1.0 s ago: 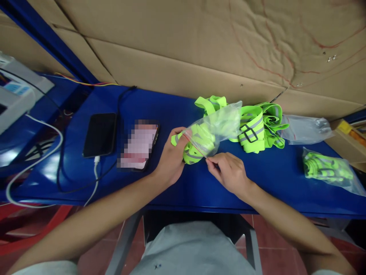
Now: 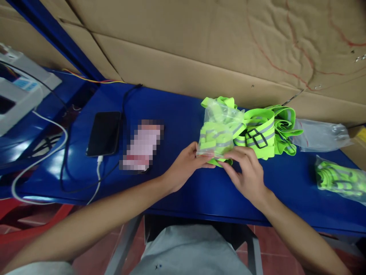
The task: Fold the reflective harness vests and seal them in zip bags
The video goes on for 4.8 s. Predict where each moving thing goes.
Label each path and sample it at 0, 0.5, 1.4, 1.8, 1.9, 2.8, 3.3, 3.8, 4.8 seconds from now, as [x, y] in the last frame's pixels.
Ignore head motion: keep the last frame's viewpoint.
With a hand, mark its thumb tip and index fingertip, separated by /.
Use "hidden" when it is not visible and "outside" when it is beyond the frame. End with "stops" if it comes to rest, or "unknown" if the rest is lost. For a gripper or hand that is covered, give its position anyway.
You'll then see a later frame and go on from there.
neon green reflective harness vest: [216, 143] [221, 144] [217, 186] [213, 182] [214, 180] [204, 179] [203, 178] [204, 180] [206, 182]
clear plastic zip bag: [220, 131] [220, 144] [220, 183] [215, 178] [215, 175] [205, 176] [205, 175] [205, 177] [206, 179]
left hand: [217, 155]/[210, 151] [223, 177]/[213, 174] [226, 186]/[212, 142] [231, 158]/[233, 157] [227, 155]/[230, 157] [207, 134]/[216, 140] [202, 131]/[210, 136] [211, 139]/[213, 152] [215, 145]/[216, 150]
right hand: [223, 162]/[226, 156] [232, 161]/[238, 175] [238, 183]/[238, 160] [236, 170]/[234, 166] [235, 168]/[233, 159] [235, 154]/[230, 154] [234, 155]/[235, 163] stops

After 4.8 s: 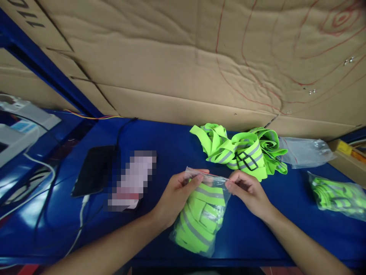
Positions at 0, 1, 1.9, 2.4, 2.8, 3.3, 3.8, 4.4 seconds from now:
neon green reflective harness vest: [200, 217] [206, 227] [209, 224] [210, 222] [210, 221] [210, 224] stops
clear plastic zip bag: [201, 212] [207, 222] [209, 219] [210, 218] [211, 217] [210, 219] stops
left hand: [206, 174]/[208, 178] [211, 180]/[213, 181] [213, 183]/[218, 187] [209, 180]/[215, 180] [216, 187]/[218, 180] [215, 190]/[218, 189] [218, 194]/[221, 193] [213, 185]/[213, 188]
right hand: [225, 182]/[230, 189] [222, 187]/[224, 191] [223, 191]/[225, 193] [222, 191]/[221, 187] [227, 192]/[222, 188] [226, 196]/[217, 192] [227, 188]/[224, 188] [221, 194]/[221, 191]

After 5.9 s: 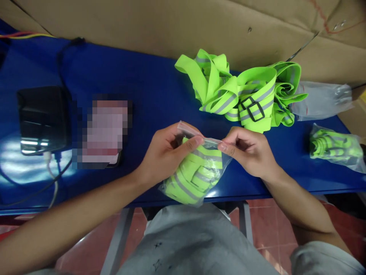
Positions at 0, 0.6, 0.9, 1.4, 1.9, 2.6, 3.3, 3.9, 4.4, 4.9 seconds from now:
neon green reflective harness vest: [194, 171] [192, 169] [194, 165] [207, 151] [152, 71] [147, 77] stops
clear plastic zip bag: [194, 166] [193, 164] [194, 160] [209, 147] [151, 61] [147, 72] stops
neon green reflective harness vest with black buckle: [210, 82] [210, 82] [210, 82] [210, 82] [210, 82] [208, 80] [220, 89] [219, 135] [213, 134] [213, 132]
left hand: [205, 139]/[203, 142] [203, 131]/[203, 137] [191, 122]/[201, 130] [215, 149]/[199, 114] [168, 58]/outside [216, 60]/[219, 6] [232, 25]/outside [215, 189]/[221, 162] [212, 195]/[221, 186] [211, 189]/[220, 175]
right hand: [217, 147]/[221, 150] [219, 141]/[218, 143] [218, 136]/[222, 140] [239, 120]/[233, 121] [245, 125]/[226, 129] [244, 121]/[233, 114] [213, 155]/[217, 113] [255, 114]/[227, 114] [232, 193]/[232, 171] [211, 205]/[214, 173]

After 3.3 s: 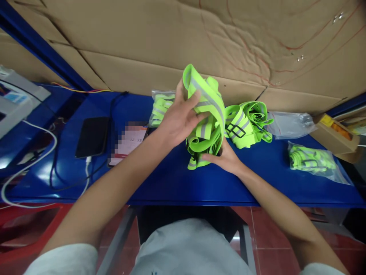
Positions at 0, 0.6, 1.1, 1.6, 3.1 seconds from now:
neon green reflective harness vest with black buckle: [205, 116] [208, 146] [203, 145] [205, 145] hidden
left hand: [202, 92]/[199, 75] [206, 189]/[209, 165] [203, 196]/[211, 187] [203, 191]/[210, 179] unknown
right hand: [202, 157]/[206, 131] [226, 130]/[212, 131] [215, 186]/[213, 167] [203, 206]/[205, 177] unknown

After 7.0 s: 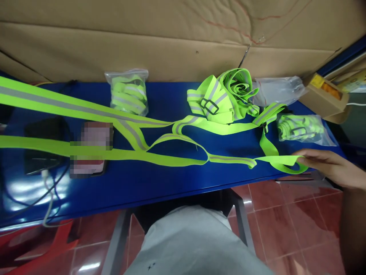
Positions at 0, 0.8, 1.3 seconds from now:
neon green reflective harness vest with black buckle: [169, 139] [172, 156] [164, 148]
right hand: [296, 160]/[291, 161] [259, 161]/[260, 167] [264, 185]/[270, 162]

